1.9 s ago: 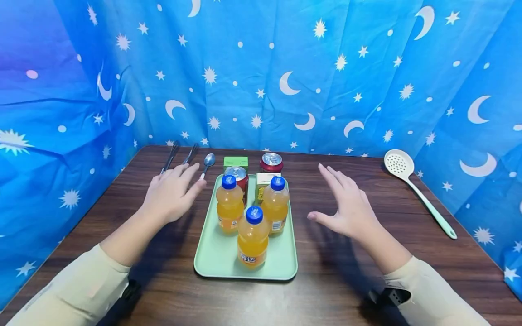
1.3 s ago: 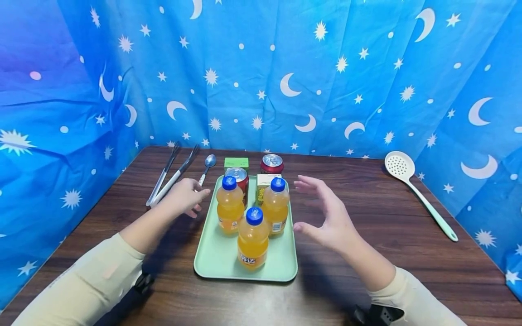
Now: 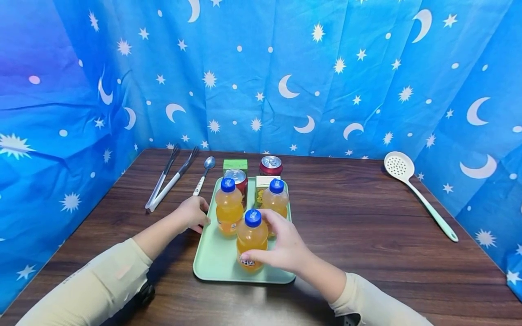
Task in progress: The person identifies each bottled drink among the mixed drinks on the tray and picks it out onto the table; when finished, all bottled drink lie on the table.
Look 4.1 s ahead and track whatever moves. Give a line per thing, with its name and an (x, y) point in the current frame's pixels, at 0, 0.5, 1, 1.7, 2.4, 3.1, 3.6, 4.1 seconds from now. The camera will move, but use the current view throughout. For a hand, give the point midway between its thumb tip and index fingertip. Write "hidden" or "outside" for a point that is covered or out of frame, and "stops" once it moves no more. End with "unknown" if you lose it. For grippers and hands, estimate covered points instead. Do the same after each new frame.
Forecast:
orange soda bottle with blue cap: (252, 242) (252, 242) (259, 244) (287, 243) (316, 220) (325, 189) (321, 180) (321, 176)
right hand: (249, 233) (251, 231) (257, 234) (286, 231) (318, 208) (330, 178) (324, 169) (324, 165)

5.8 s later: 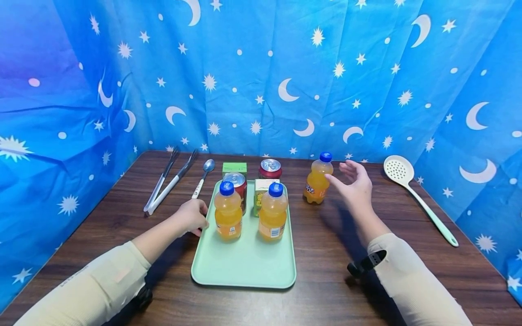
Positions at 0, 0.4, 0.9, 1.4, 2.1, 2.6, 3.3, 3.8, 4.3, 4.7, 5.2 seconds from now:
orange soda bottle with blue cap: (273, 213) (273, 213) (273, 213) (273, 213) (273, 213) (273, 213) (273, 213) (274, 213) (284, 211) (301, 209) (321, 206)
right hand: (340, 168) (342, 168) (326, 176) (305, 189) (286, 203) (278, 205) (275, 204) (276, 204) (287, 202) (305, 200) (326, 198)

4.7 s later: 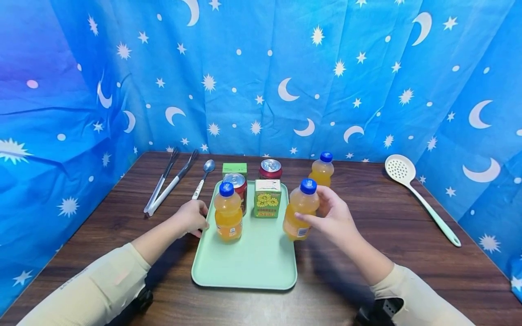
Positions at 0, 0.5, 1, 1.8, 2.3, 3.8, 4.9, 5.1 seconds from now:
orange soda bottle with blue cap: (301, 210) (321, 207) (330, 207) stops
right hand: (305, 201) (326, 198) (335, 198) (336, 200) (341, 198) (308, 220) (254, 211) (248, 209)

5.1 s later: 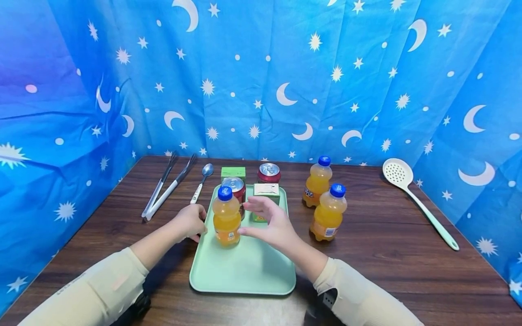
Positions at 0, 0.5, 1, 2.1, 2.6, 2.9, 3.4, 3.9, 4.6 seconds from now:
orange soda bottle with blue cap: (227, 217) (227, 217) (227, 217) (231, 219) (241, 224) (252, 227) (271, 234) (290, 237) (322, 248)
right hand: (247, 212) (235, 208) (228, 207) (232, 207) (244, 211) (255, 215) (272, 223) (295, 226) (330, 236)

